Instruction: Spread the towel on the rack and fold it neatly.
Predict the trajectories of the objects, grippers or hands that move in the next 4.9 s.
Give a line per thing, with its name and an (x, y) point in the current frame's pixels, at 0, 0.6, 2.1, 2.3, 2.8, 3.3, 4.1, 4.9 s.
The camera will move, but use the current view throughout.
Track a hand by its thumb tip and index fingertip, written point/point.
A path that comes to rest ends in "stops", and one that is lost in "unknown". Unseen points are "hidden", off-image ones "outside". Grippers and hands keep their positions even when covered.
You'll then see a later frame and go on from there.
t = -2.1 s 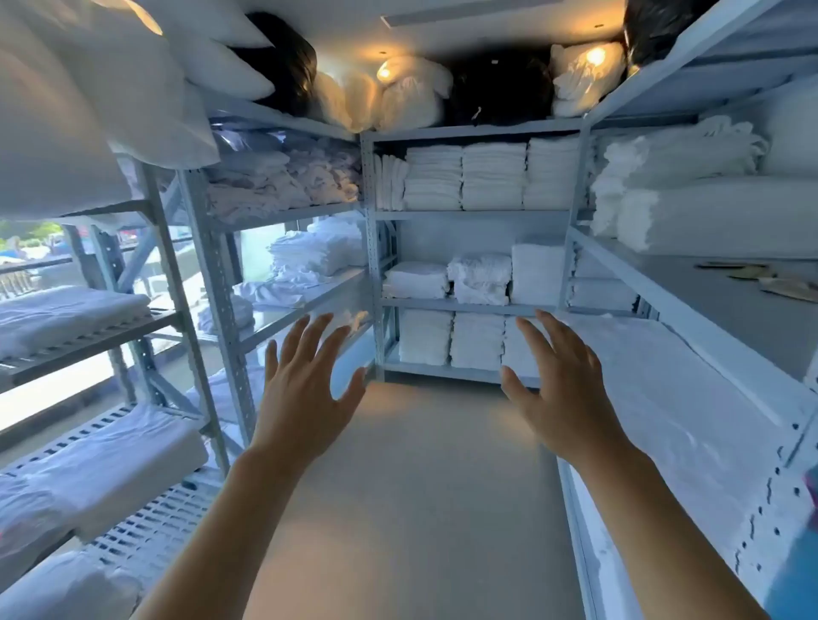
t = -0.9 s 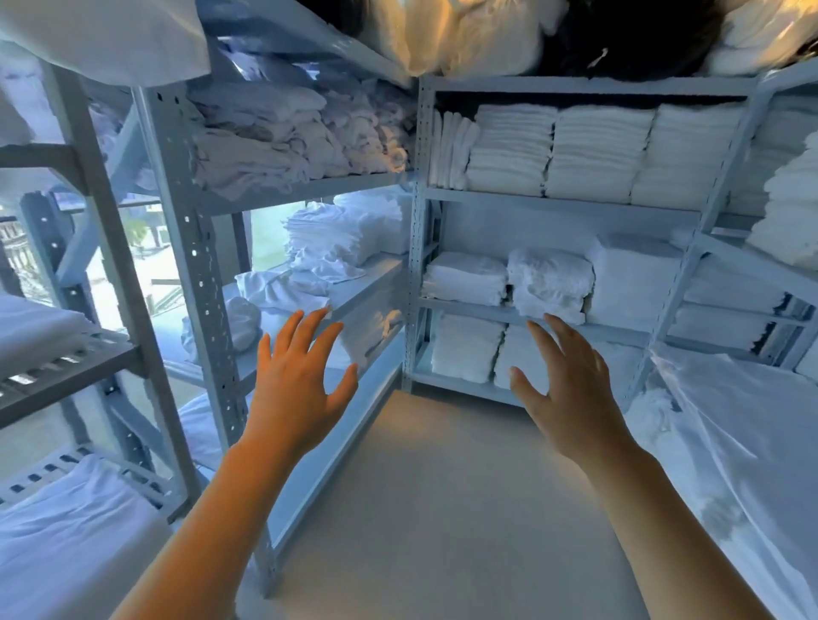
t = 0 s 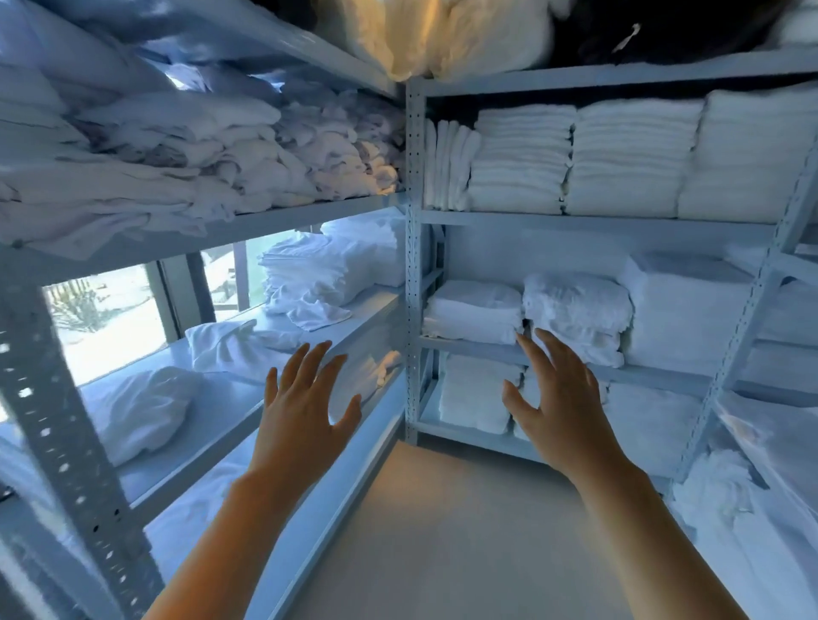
crumpled white towel: (236, 349) (236, 349) (236, 349) (236, 349) (244, 354) (249, 361) (247, 337) (154, 385)
left hand: (357, 396)/(345, 361) (404, 330)/(392, 308) (267, 318)/(252, 305) (262, 325)/(245, 315) (276, 363)/(261, 357) (279, 376)/(263, 371) (245, 351)/(245, 342) (153, 411)/(125, 401)
right hand: (506, 383)/(522, 337) (504, 323)/(513, 295) (322, 279)/(323, 265) (308, 281)/(307, 268) (276, 319)/(269, 308) (270, 358)/(238, 340) (262, 328)/(254, 324) (170, 395)/(148, 380)

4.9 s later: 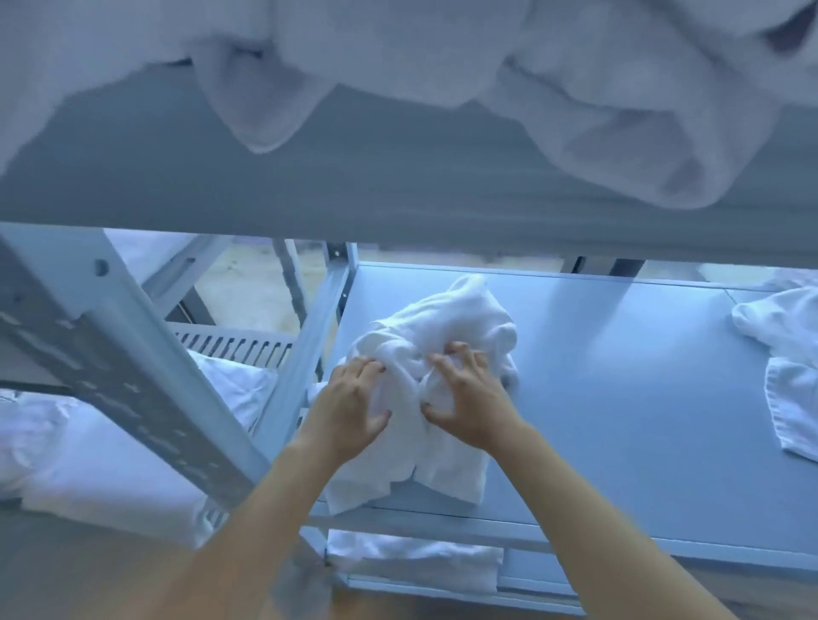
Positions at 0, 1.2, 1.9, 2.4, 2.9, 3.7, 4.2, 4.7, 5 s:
white hand towel: (790, 364) (790, 364) (790, 364) (784, 375) (769, 379) (651, 373) (622, 391) (638, 407) (658, 442)
crumpled white towel: (412, 384) (406, 331) (396, 337) stops
left hand: (388, 413)/(381, 370) (404, 387)/(389, 330) (681, 388)/(670, 334) outside outside/(804, 431) (657, 484)/(643, 449) (629, 469)/(610, 435) (645, 468)/(609, 423) (603, 425)/(601, 413)
right hand: (424, 408)/(429, 356) (436, 367)/(412, 310) (717, 394)/(721, 330) outside outside (668, 452)/(673, 398) (656, 372)/(650, 333) (723, 424)/(705, 390) (765, 484)/(753, 445)

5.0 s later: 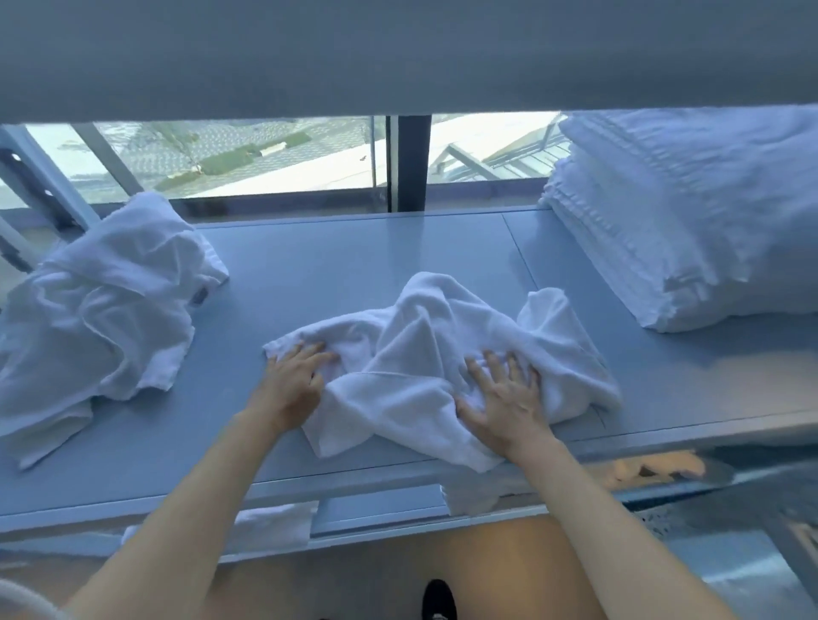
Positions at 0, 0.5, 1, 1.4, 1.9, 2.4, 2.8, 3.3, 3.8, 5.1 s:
white hand towel: (435, 371) (415, 404) (405, 421) (368, 413) (326, 427) (321, 431) (346, 426) (352, 442) (351, 439) (444, 417)
left hand: (319, 370)/(334, 357) (359, 397)/(342, 355) (328, 364)/(311, 341) (334, 382)/(313, 340) (304, 376)/(281, 343) (279, 425)/(281, 375) (276, 428)/(286, 384) (312, 411)/(307, 369) (302, 449)/(297, 406) (350, 438)/(310, 401)
right hand: (456, 398)/(467, 361) (397, 373)/(406, 323) (438, 415)/(451, 372) (407, 388)/(414, 344) (408, 456)/(425, 402) (382, 407)/(397, 367) (415, 398)/(432, 356) (449, 428)/(472, 385) (459, 446)/(448, 404) (508, 404)/(504, 361)

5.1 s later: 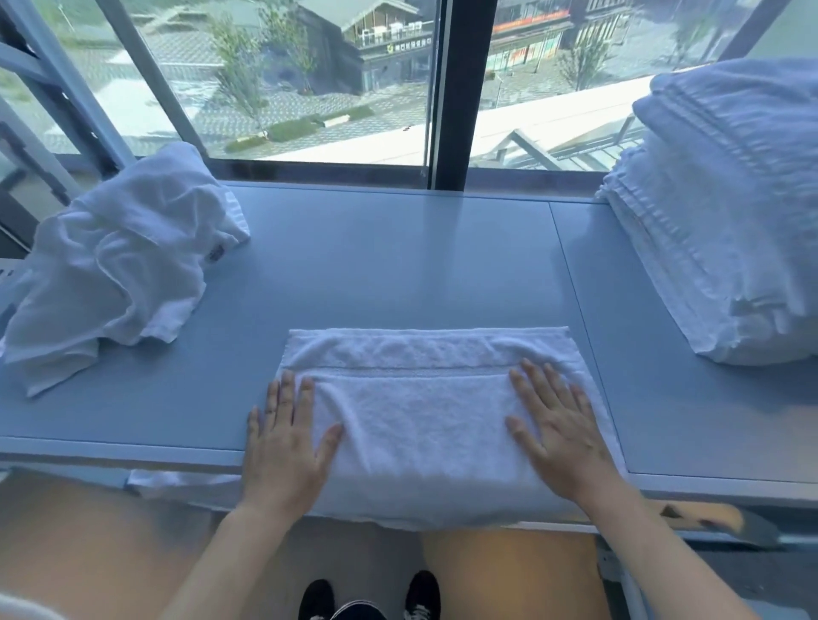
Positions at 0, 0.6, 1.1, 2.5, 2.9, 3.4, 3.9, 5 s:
white hand towel: (428, 422) (428, 396) (437, 398) (428, 362) (426, 357) (429, 357) (428, 364) (383, 467)
left hand: (334, 423)/(302, 377) (345, 330)/(325, 299) (386, 437)/(379, 390) (363, 392)/(356, 359) (351, 393)/(345, 350) (353, 383)/(348, 341) (387, 449)/(383, 399) (210, 527)/(225, 522)
right hand: (515, 416)/(518, 368) (496, 339)/(503, 304) (479, 416)/(483, 367) (495, 406)/(496, 361) (492, 386)/(495, 344) (427, 420)/(423, 375) (438, 456)/(437, 403) (607, 589)/(557, 536)

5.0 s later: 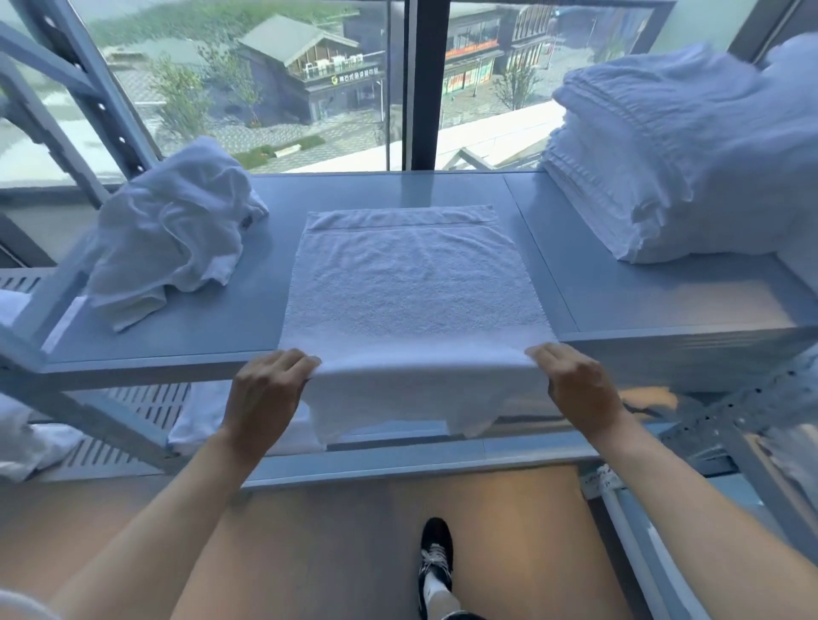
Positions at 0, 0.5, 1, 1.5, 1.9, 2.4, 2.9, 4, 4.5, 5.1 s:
white hand towel: (415, 320) (415, 425) (545, 517) (506, 500) (459, 352) (450, 338) (448, 334) (450, 307) (454, 303) (435, 287)
left hand: (300, 372)/(310, 368) (252, 465)/(273, 452) (370, 483)/(387, 479) (347, 397)/(364, 394) (305, 330)/(335, 313) (316, 312)/(334, 297) (329, 319)/(339, 287) (422, 283)/(412, 260) (409, 329)/(402, 310) (390, 266)/(385, 247)
right hand: (569, 378)/(535, 356) (622, 432)/(606, 415) (805, 568)/(776, 528) (699, 441)/(674, 418) (594, 308)/(573, 296) (555, 278)/(540, 277) (465, 317)/(453, 293) (488, 300)/(482, 276) (500, 309)/(495, 282) (471, 251)/(468, 231)

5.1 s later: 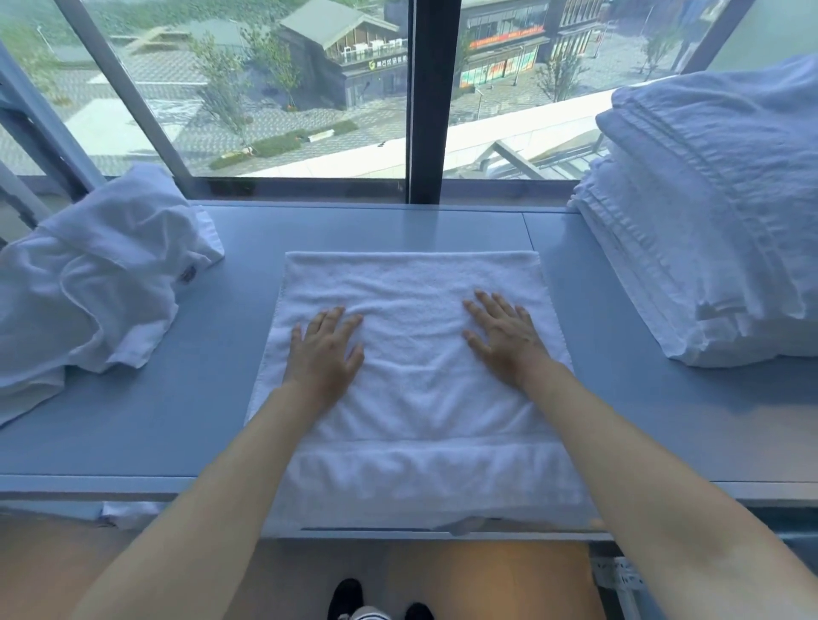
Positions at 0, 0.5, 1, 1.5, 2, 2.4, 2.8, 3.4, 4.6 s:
white hand towel: (415, 377) (416, 376) (418, 342) (421, 343) (422, 343) (422, 342) (425, 334) (423, 342) (422, 334)
left hand: (358, 348)/(356, 320) (366, 465)/(369, 420) (390, 385)/(391, 355) (364, 411)/(379, 389) (434, 412)/(439, 402) (362, 405)/(382, 395) (295, 364)/(312, 354) (291, 442)/(309, 424) (354, 380)/(347, 343)
right hand: (468, 332)/(468, 301) (494, 449)/(488, 403) (473, 380)/(471, 342) (527, 417)/(495, 376) (469, 415)/(453, 400) (527, 405)/(502, 390) (568, 373)/(547, 355) (567, 442)/(544, 420) (515, 361)/(519, 326)

